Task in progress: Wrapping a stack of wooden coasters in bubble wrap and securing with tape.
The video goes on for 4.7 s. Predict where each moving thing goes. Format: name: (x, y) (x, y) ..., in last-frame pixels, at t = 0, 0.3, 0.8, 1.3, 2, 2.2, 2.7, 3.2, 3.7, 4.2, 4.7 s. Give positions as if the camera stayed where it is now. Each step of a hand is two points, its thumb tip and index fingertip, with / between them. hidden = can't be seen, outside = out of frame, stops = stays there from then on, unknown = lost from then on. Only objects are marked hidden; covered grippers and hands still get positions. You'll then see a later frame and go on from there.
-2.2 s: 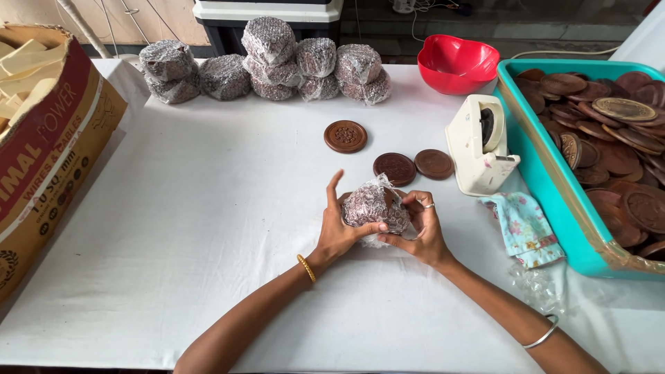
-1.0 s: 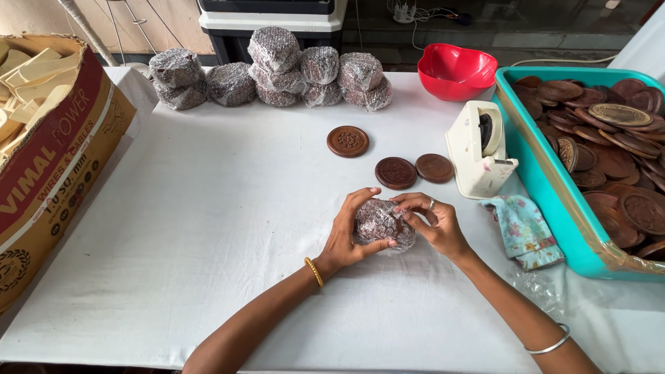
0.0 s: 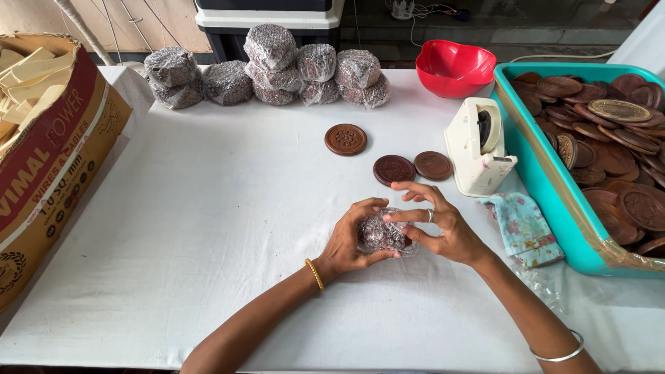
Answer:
left hand: (397, 261)/(380, 210) (399, 261)/(383, 212) (399, 256)/(382, 209) (399, 255)/(392, 208) (395, 255)/(390, 209) (395, 255)/(393, 212) (394, 254)/(392, 211) (395, 249)/(395, 212) stops
right hand: (400, 235)/(389, 219) (405, 231)/(395, 228) (398, 232)/(397, 218) (412, 216)/(409, 209) (411, 225)/(400, 220) (413, 223)/(404, 222) (409, 219)/(403, 219) (409, 220)/(406, 215) (526, 129)/(529, 124) (500, 148)/(500, 152) (500, 141)/(507, 147)

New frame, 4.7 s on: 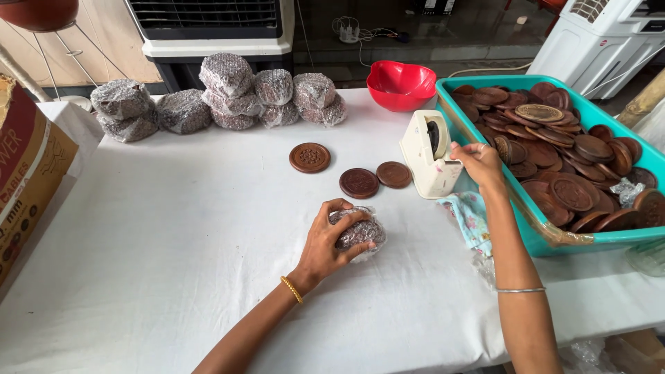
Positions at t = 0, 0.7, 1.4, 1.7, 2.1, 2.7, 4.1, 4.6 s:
right hand: (452, 145)/(458, 150) (458, 140)/(470, 142) (447, 127)/(456, 141) (446, 129)/(452, 136) (451, 121)/(454, 134) (450, 127)/(449, 118) (464, 187)/(462, 184) (493, 155)/(466, 176)

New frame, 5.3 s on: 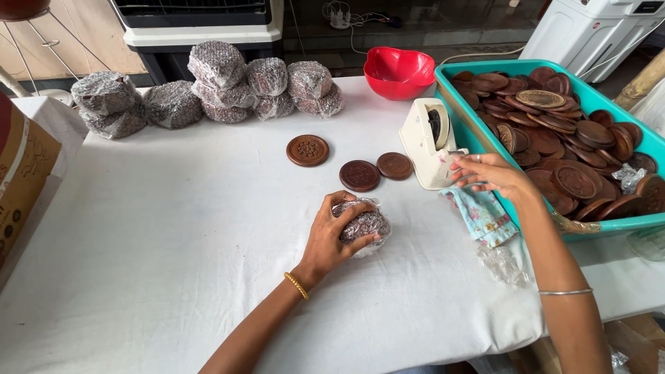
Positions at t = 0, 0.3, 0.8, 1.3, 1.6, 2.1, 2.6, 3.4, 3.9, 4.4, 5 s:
right hand: (456, 161)/(453, 171) (466, 148)/(470, 144) (449, 167)/(456, 139) (451, 154)/(461, 144) (456, 154)/(458, 151) (500, 147)/(487, 163) (475, 145)/(453, 154) (473, 152)/(477, 152) (461, 154)/(455, 152) (452, 152)/(456, 152) (463, 150)/(462, 144)

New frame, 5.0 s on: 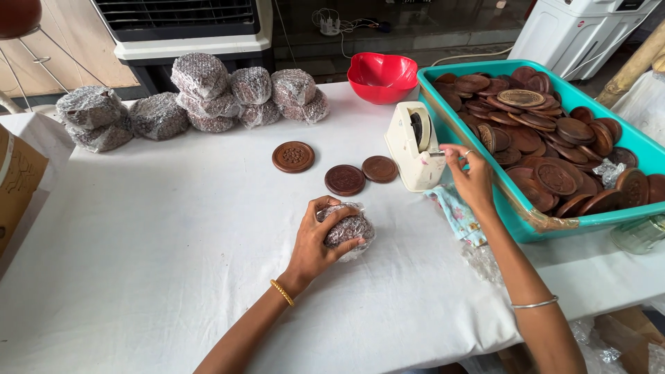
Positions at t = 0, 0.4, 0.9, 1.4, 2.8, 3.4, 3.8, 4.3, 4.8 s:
right hand: (446, 150)/(445, 145) (447, 147)/(450, 146) (439, 153)/(438, 152) (449, 151)/(443, 162) (440, 168)/(445, 176) (438, 171)/(440, 177) (445, 162)/(438, 176) (438, 166)/(440, 176) (439, 171)/(441, 175)

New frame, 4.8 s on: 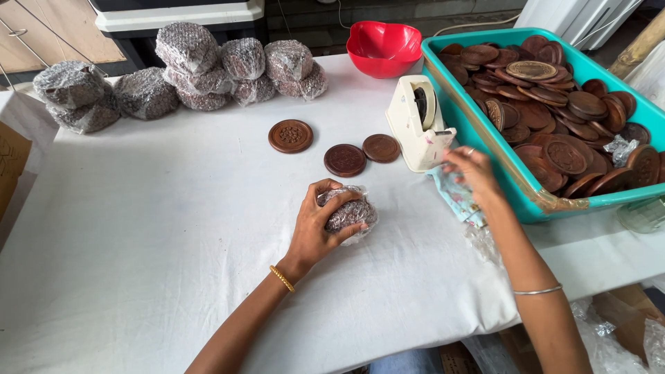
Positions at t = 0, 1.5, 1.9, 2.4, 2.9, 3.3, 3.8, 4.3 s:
right hand: (442, 154)/(444, 158) (367, 194)/(387, 191) (374, 188)/(390, 183) (363, 196)/(380, 186) (367, 196)/(385, 186) (369, 196)/(388, 193) (377, 201)/(372, 208) (375, 208)/(387, 214)

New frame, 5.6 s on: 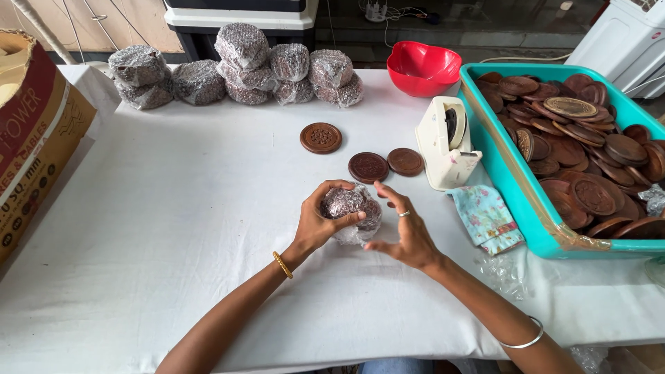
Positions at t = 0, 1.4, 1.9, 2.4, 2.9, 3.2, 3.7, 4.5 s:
left hand: (364, 219)/(352, 189) (359, 229)/(342, 186) (367, 225)/(348, 188) (358, 214)/(342, 187) stops
right hand: (367, 243)/(377, 191) (365, 232)/(368, 210) (372, 216)/(391, 201) (426, 175)/(436, 159) (463, 135)/(460, 147) (459, 140)/(460, 145) (465, 161)/(465, 165) (468, 171)/(471, 174)

